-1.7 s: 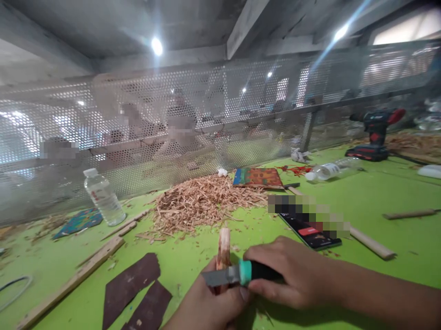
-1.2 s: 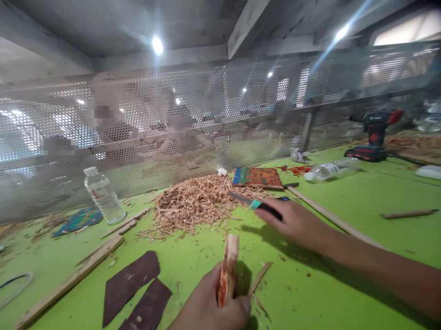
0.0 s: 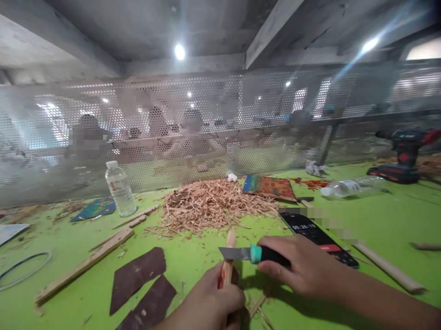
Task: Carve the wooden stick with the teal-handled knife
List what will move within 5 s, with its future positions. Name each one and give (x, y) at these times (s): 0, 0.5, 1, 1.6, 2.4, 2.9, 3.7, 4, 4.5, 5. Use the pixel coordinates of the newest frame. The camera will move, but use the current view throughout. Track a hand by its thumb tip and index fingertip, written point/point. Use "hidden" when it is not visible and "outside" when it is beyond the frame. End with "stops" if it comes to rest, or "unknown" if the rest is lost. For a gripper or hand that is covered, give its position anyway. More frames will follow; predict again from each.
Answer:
wooden stick with orange stains: (227, 273) (229, 274) (227, 278) (232, 300) (225, 325) outside (225, 325) (226, 323) stops
teal and black utility knife: (258, 254) (258, 259) (257, 285) (260, 286) (261, 272) (258, 263) (258, 273) (258, 268) (261, 243) (259, 262)
left hand: (250, 304)/(242, 290) (259, 294)/(251, 279) (255, 298)/(246, 260) (265, 304)/(250, 269) (267, 298)/(250, 300) (254, 271)/(247, 291) (261, 278)/(257, 302) (253, 271)/(253, 295) (250, 271)/(248, 286) (253, 270)/(250, 283)
right hand: (256, 268)/(269, 266) (255, 273)/(270, 274) (258, 304)/(267, 294) (265, 309)/(264, 292) (259, 288)/(266, 284) (255, 278)/(271, 283) (257, 290)/(272, 293) (255, 280)/(273, 286) (258, 249)/(270, 260) (257, 273)/(276, 282)

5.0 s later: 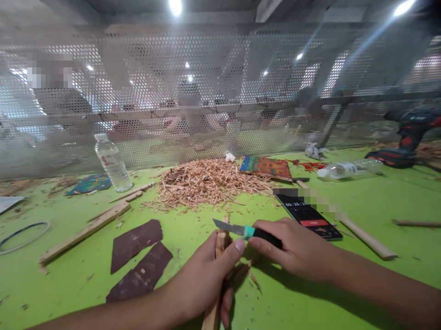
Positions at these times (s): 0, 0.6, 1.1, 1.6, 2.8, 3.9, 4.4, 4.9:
wooden stick with orange stains: (216, 280) (216, 274) (217, 273) (218, 270) (218, 273) (220, 273) (220, 274) (216, 274)
teal and black utility knife: (250, 233) (252, 221) (252, 233) (260, 207) (249, 228) (250, 236) (250, 244) (245, 237)
left hand: (244, 239)/(240, 250) (242, 238)/(239, 251) (245, 243)/(244, 251) (241, 256)/(238, 256) (239, 266)/(240, 253) (247, 256)/(242, 252) (249, 256)/(244, 263) (242, 258)/(239, 255)
right hand: (247, 241)/(263, 249) (249, 224)/(262, 236) (249, 244)/(263, 251) (256, 212)/(266, 222) (246, 233)/(260, 242) (250, 245)/(256, 245) (250, 258)/(256, 258) (243, 241)/(254, 243)

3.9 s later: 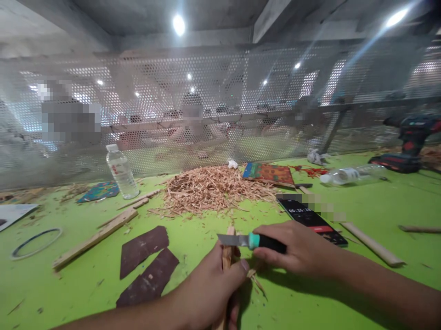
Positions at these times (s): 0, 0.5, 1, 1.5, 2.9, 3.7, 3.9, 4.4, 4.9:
wooden stick with orange stains: (226, 280) (226, 280) (222, 281) (229, 286) (244, 278) (234, 287) (234, 287) (234, 287) (233, 278)
teal and black utility knife: (254, 241) (255, 249) (249, 242) (261, 210) (262, 208) (258, 214) (253, 211) (224, 211) (239, 207)
left hand: (252, 261)/(247, 258) (254, 261)/(249, 269) (247, 263)/(244, 260) (252, 273)/(247, 260) (218, 215)/(253, 239) (192, 213)/(193, 193) (175, 220)/(175, 209) (151, 213)/(157, 212) (236, 295)/(250, 276)
right hand: (255, 250)/(260, 250) (255, 262)/(261, 264) (248, 246)/(259, 249) (257, 214)/(267, 226) (258, 212)/(263, 222) (255, 219)/(259, 226) (256, 219)/(251, 217) (227, 217)/(228, 216) (245, 213)/(236, 210)

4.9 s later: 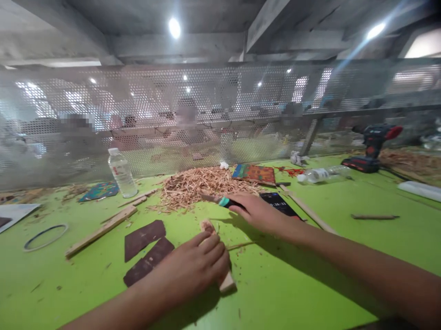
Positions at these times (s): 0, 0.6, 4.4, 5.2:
wooden stick with orange stains: (218, 257) (171, 208) (191, 287) (194, 316)
teal and black utility knife: (225, 203) (215, 241) hidden (223, 280)
left hand: (220, 268)/(231, 255) (161, 216)/(179, 200) (201, 262)/(192, 259) (212, 281)/(201, 261)
right hand: (230, 207)/(223, 205) (219, 246)/(218, 243) unknown

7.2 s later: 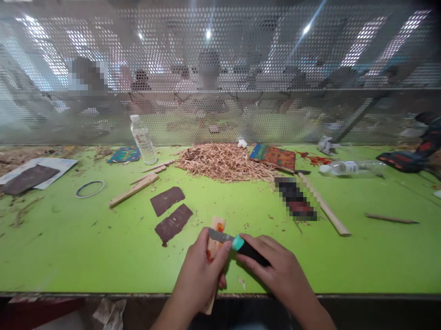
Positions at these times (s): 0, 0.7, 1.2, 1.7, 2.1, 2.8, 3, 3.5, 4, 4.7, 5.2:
teal and black utility knife: (240, 245) (237, 242) (233, 241) (231, 242) (229, 241) (232, 228) (232, 231) (228, 238) (228, 237) (235, 234) (230, 236)
left hand: (231, 240)/(221, 249) (228, 234)/(221, 245) (225, 231)/(221, 243) (225, 238)/(217, 229) (227, 237)/(217, 230) (226, 234)/(218, 239) (225, 234)/(216, 237) (223, 234)/(217, 234) (223, 235)/(216, 236) (223, 234)/(215, 244) (225, 235)/(219, 241)
right hand: (242, 256)/(239, 237) (237, 252)/(238, 237) (232, 250)/(234, 242) (228, 252)/(231, 244) (228, 250)/(232, 245) (229, 237)/(232, 235) (231, 240)/(231, 236) (226, 248)/(224, 235) (226, 250)/(227, 233) (232, 245)/(231, 230) (228, 248)/(228, 232)

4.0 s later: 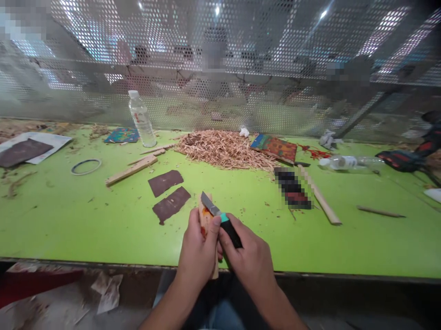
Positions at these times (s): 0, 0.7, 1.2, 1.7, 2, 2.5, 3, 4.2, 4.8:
teal and black utility knife: (224, 219) (231, 216) (226, 218) (226, 218) (226, 218) (235, 213) (240, 222) (246, 221) (236, 227)
left hand: (219, 215)/(213, 217) (220, 214)/(211, 224) (222, 215)/(215, 222) (219, 212)/(213, 227) (219, 212)/(213, 227) (216, 216)/(210, 230) (222, 227)/(213, 233) (221, 227)/(214, 233) (223, 232)/(219, 232)
right hand: (222, 230)/(223, 216) (227, 225)/(227, 213) (223, 229)/(224, 214) (223, 228)/(225, 213) (222, 228)/(225, 213) (232, 222)/(235, 210) (234, 228)/(236, 215) (242, 227)/(243, 215) (234, 234)/(236, 218)

